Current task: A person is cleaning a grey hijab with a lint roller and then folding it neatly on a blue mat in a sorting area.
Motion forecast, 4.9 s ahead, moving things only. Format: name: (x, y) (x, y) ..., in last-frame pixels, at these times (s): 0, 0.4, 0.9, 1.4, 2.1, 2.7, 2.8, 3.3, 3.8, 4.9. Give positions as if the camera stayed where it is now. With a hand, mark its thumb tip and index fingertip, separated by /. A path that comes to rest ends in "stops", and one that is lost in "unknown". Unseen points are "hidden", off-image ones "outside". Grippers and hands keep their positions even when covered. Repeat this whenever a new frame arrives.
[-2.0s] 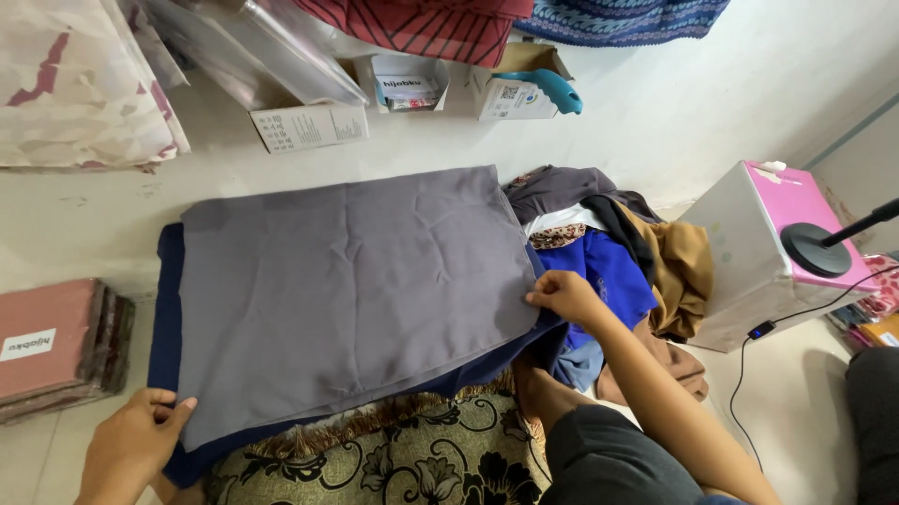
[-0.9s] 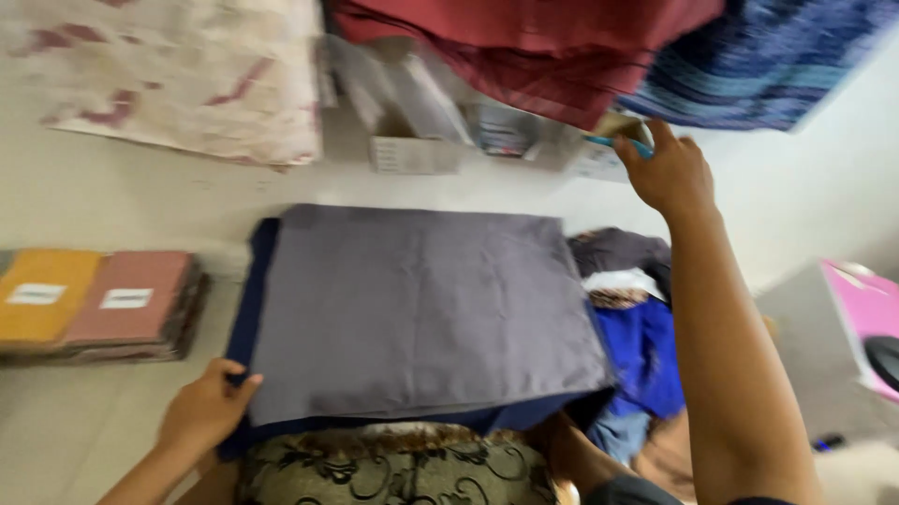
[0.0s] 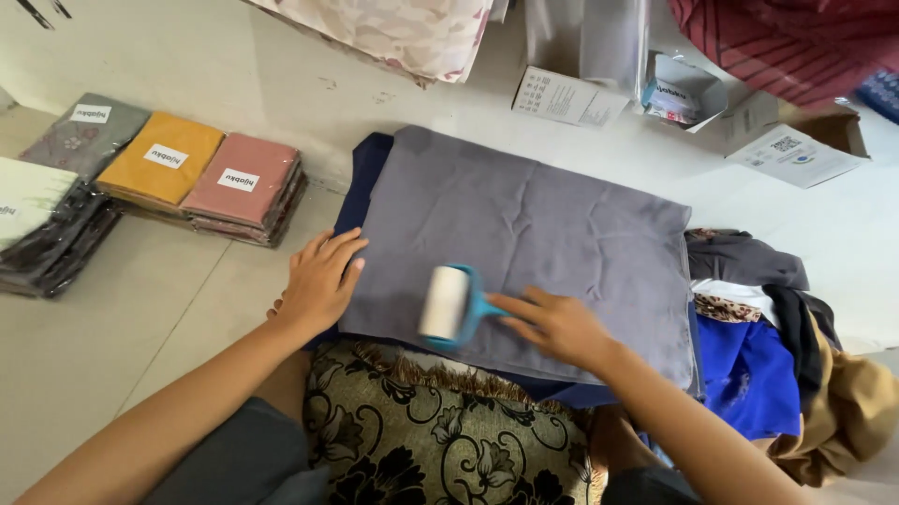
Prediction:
grey hijab: (520, 255) (520, 255) (520, 255) (520, 255) (520, 255) (520, 255) (520, 255) (520, 255) (520, 255) (510, 279)
teal-handled lint roller: (464, 307) (452, 295) (693, 365) (457, 241) (712, 284) (514, 216) (561, 228) (715, 289) (872, 147) (841, 162)
left hand: (361, 261)/(367, 242) (384, 259)/(386, 233) (385, 277)/(377, 236) (396, 227)/(393, 198) (397, 234)/(391, 204) (417, 218)/(415, 187) (416, 222)/(413, 192) (412, 226)/(411, 190) (415, 226)/(410, 190) (350, 358)/(370, 331)
right hand: (508, 317)/(488, 297) (491, 308)/(469, 281) (750, 390)/(722, 355) (498, 248)/(479, 224) (756, 293)/(741, 272) (556, 220)/(541, 200) (602, 230)/(584, 210) (773, 300)/(744, 275) (883, 198)/outside (680, 444)/(677, 397)

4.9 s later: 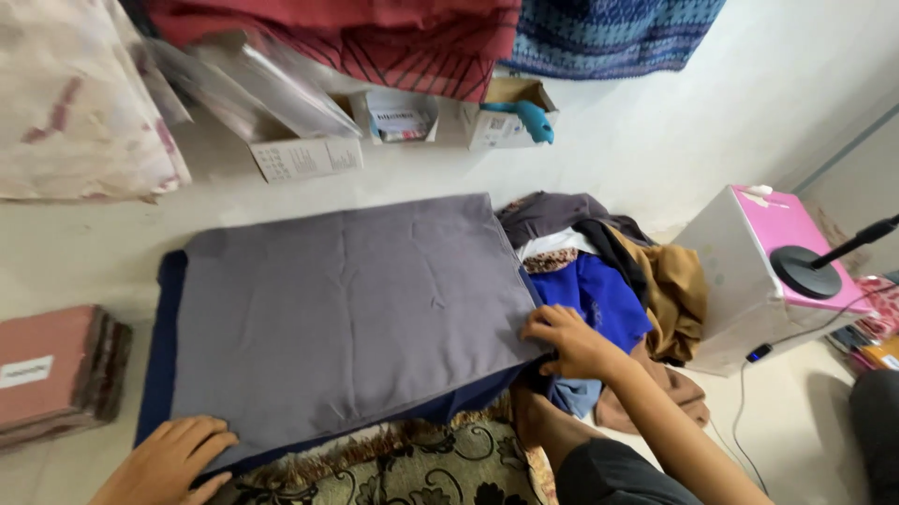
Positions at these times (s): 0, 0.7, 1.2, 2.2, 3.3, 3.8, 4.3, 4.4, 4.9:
grey hijab: (351, 316) (344, 313) (351, 332) (354, 324) (363, 334) (359, 349) (362, 328) (360, 324) (368, 323)
left hand: (227, 476)/(234, 437) (191, 431)/(184, 411) (176, 414)/(179, 408) (125, 420)/(125, 433) (189, 388)/(177, 383) (141, 355)/(140, 361) (190, 268)/(180, 278) (204, 276)/(190, 280) (215, 267)/(204, 266)
right hand: (547, 374)/(525, 339) (537, 318)/(529, 313) (545, 325)/(537, 326) (572, 308)/(574, 308) (544, 310)/(542, 312) (557, 278)/(542, 265) (495, 217)/(494, 219) (493, 222)/(491, 220) (488, 214)/(485, 205)

